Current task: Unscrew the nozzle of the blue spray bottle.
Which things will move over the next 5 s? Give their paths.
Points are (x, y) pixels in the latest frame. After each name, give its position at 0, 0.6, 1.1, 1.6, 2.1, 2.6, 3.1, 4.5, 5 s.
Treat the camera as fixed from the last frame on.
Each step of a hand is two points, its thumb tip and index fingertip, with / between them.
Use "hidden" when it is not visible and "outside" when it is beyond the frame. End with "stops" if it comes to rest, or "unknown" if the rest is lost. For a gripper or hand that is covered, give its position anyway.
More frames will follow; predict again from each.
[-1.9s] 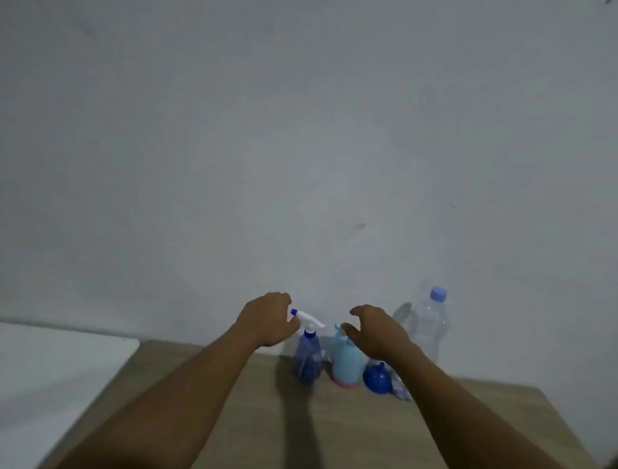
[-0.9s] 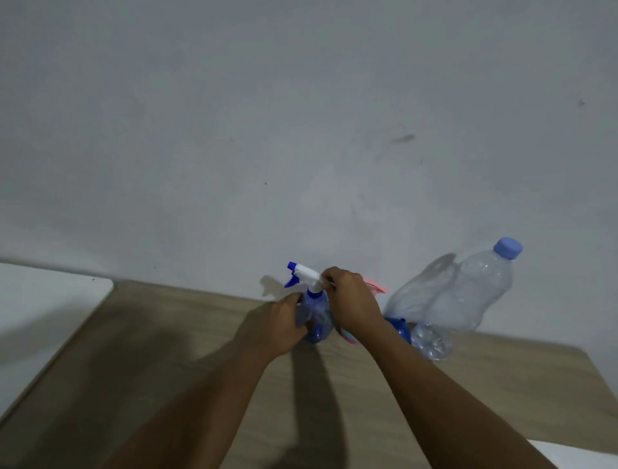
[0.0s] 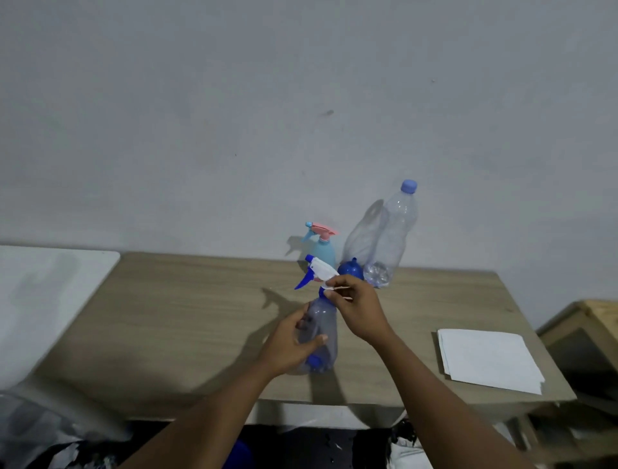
translucent blue spray bottle body: (322, 335) (340, 337) (343, 339) (331, 346) (333, 344) (328, 333) (323, 324) (301, 327) (296, 334)
white and blue spray nozzle: (321, 271) (329, 256) (327, 252) (328, 255) (328, 252) (323, 246) (319, 238) (355, 288) (336, 318)
left hand: (329, 337)/(317, 306) (342, 370)/(325, 304) (352, 382)/(330, 297) (331, 389)/(321, 303) (330, 386)/(323, 299) (329, 378)/(320, 294) (325, 366)/(316, 286) (305, 359)/(298, 311) (299, 361)/(285, 306)
right hand: (327, 292)/(327, 286) (336, 277)/(340, 270) (329, 272)/(338, 266) (334, 277)/(336, 268) (338, 272)/(336, 262) (330, 270)/(334, 256) (323, 262)/(329, 247) (361, 304)/(360, 291) (349, 330)/(345, 320)

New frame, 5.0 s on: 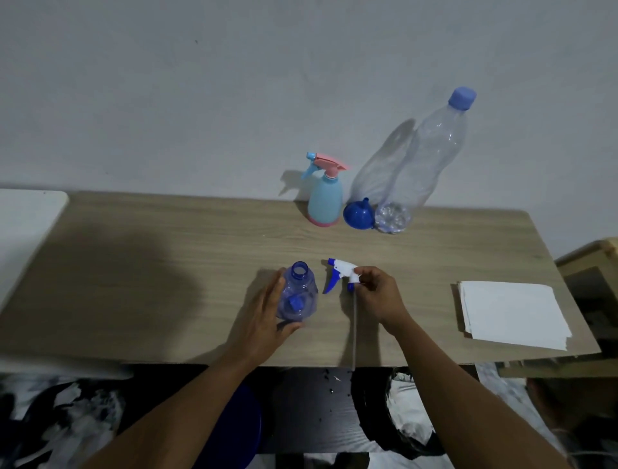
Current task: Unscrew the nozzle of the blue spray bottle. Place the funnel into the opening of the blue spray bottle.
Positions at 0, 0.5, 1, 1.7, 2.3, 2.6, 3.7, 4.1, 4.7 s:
blue plastic funnel: (359, 215) (359, 215) (356, 215) (353, 228) (375, 238) (370, 251) (305, 251) (298, 259) (300, 262)
left hand: (304, 327)/(284, 268) (311, 318)/(278, 267) (305, 315)/(277, 274) (305, 317)/(278, 272) (294, 318)/(271, 275) (294, 316)/(280, 279) (296, 317)/(284, 279) (296, 315)/(285, 276) (307, 342)/(288, 307)
right hand: (360, 287)/(355, 275) (365, 271)/(367, 270) (359, 225)/(366, 200) (344, 236)/(359, 219) (371, 241)/(381, 234) (383, 244)/(375, 250) (288, 283)/(300, 218) (282, 299)/(293, 222) (382, 251)/(392, 234)

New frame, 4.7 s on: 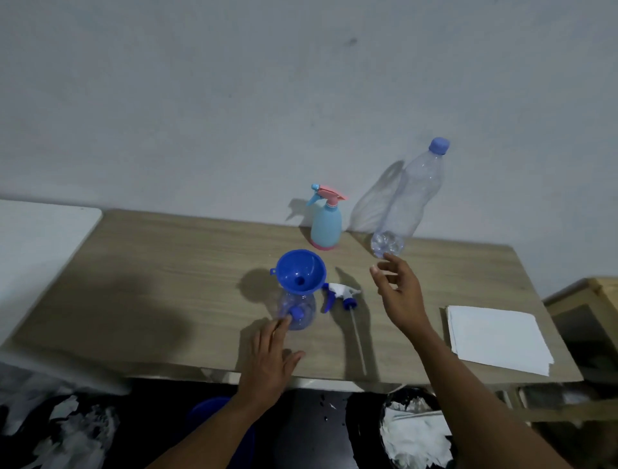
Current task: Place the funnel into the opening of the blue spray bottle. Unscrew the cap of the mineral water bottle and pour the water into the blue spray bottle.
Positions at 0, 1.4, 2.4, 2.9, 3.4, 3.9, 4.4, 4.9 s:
large clear mineral water bottle: (411, 200) (437, 290) (438, 303) (435, 302) (436, 306) (434, 304) stops
light blue bottle cap: (439, 146) (478, 232) (505, 254) (509, 255) (516, 259) (516, 255) (513, 256) (512, 249)
left hand: (303, 346)/(288, 316) (444, 282)/(444, 255) (486, 254)/(494, 233) (486, 253)/(497, 234) (493, 257)/(504, 246) (497, 258)/(503, 245) (488, 256)/(504, 242) (493, 252)/(491, 244)
right hand: (373, 268)/(382, 255) (470, 300)/(479, 264) (446, 317)/(484, 255) (445, 314)/(477, 255) (445, 317)/(480, 256) (443, 317)/(482, 255) (440, 316)/(484, 256) (437, 312)/(481, 252)

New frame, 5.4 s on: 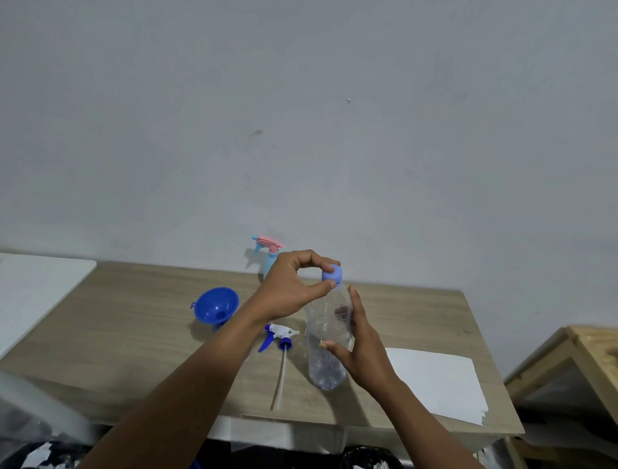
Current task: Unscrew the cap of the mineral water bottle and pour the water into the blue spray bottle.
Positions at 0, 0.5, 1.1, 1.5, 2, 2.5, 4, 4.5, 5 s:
large clear mineral water bottle: (329, 334) (329, 334) (320, 328) (300, 321) (260, 323) (276, 335) (296, 313) (301, 312) (293, 315)
light blue bottle cap: (332, 275) (331, 271) (235, 358) (215, 382) stops
left hand: (333, 281)/(331, 274) (336, 279)/(328, 272) (241, 368)/(229, 363) (218, 398)/(207, 389) (207, 357)/(197, 330) (211, 326)/(201, 291) stops
right hand: (323, 339)/(355, 286) (320, 339)/(355, 286) (308, 339)/(347, 286) (289, 337)/(332, 284) (262, 342)/(263, 279) (271, 346)/(255, 284) (289, 312)/(241, 274) (293, 314)/(246, 274) (282, 325)/(309, 265)

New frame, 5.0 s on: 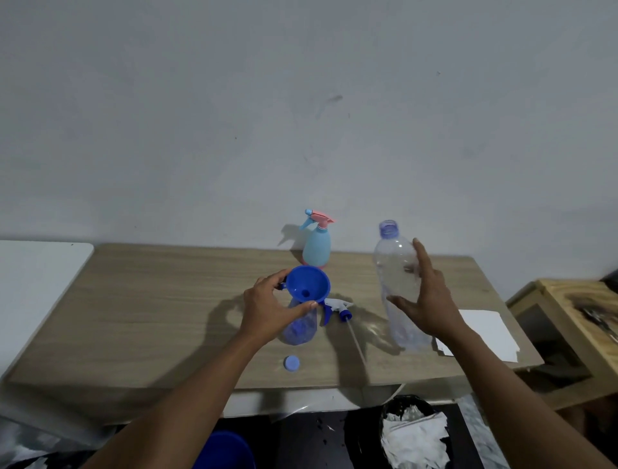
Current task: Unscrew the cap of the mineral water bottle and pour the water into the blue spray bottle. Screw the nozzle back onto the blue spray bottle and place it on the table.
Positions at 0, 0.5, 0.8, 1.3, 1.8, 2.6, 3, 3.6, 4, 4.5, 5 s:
translucent blue spray bottle body: (301, 325) (301, 325) (301, 325) (299, 322) (300, 318) (279, 313) (280, 314) (282, 313) (286, 313) (291, 309) (302, 299)
white and blue spray nozzle: (337, 307) (337, 307) (337, 307) (337, 307) (337, 307) (337, 307) (334, 305) (337, 271) (349, 209) (319, 195) (304, 234)
blue plastic funnel: (307, 284) (308, 284) (307, 283) (307, 283) (332, 265) (315, 354) (320, 356) stops
large clear mineral water bottle: (403, 287) (415, 296) (420, 287) stops
left hand: (313, 306)/(296, 272) (313, 306)/(294, 271) (312, 308)/(286, 267) (303, 326)/(287, 301) (304, 320)/(292, 301) (282, 321)/(269, 297) (282, 320)/(270, 296) (283, 328)/(269, 291) (285, 323)/(278, 287) (290, 320)/(284, 281) (302, 306)/(291, 268)
right hand: (386, 297)/(417, 240) (401, 306)/(459, 269) (398, 312)/(429, 295) (309, 306)/(324, 257) (322, 279)/(346, 241) (314, 368)/(313, 333) (338, 307)/(342, 293) (338, 281)/(344, 266) (346, 226)/(358, 207) (318, 213)/(331, 191) (309, 250)/(315, 228)

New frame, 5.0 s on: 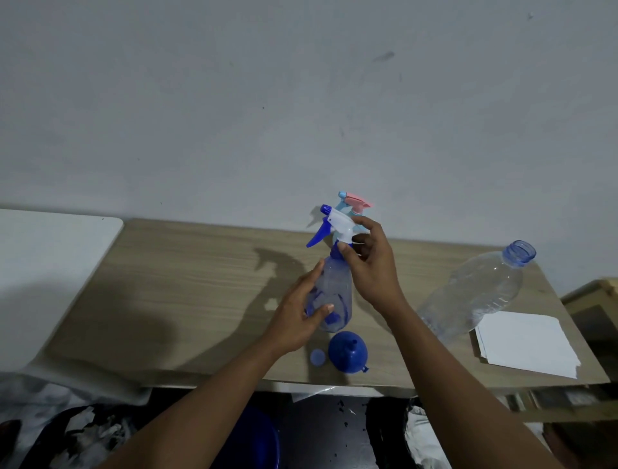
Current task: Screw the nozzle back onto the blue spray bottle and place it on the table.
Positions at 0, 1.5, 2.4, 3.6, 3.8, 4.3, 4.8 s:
translucent blue spray bottle body: (331, 293) (338, 312) (341, 316) (353, 318) (379, 347) (400, 376) (407, 374)
white and blue spray nozzle: (337, 223) (358, 243) (365, 241) (389, 248) (377, 270) (357, 310) (355, 312)
left hand: (331, 304)/(321, 261) (339, 318)/(339, 272) (342, 322)/(342, 273) (346, 331)/(334, 281) (298, 330)/(280, 296) (275, 359)/(258, 319) (274, 361)/(258, 320)
right hand: (342, 244)/(351, 219) (350, 261)/(353, 246) (367, 259)/(360, 241) (372, 242)/(363, 240) (367, 263)/(357, 266) (348, 291)/(349, 313) (344, 295)/(360, 323)

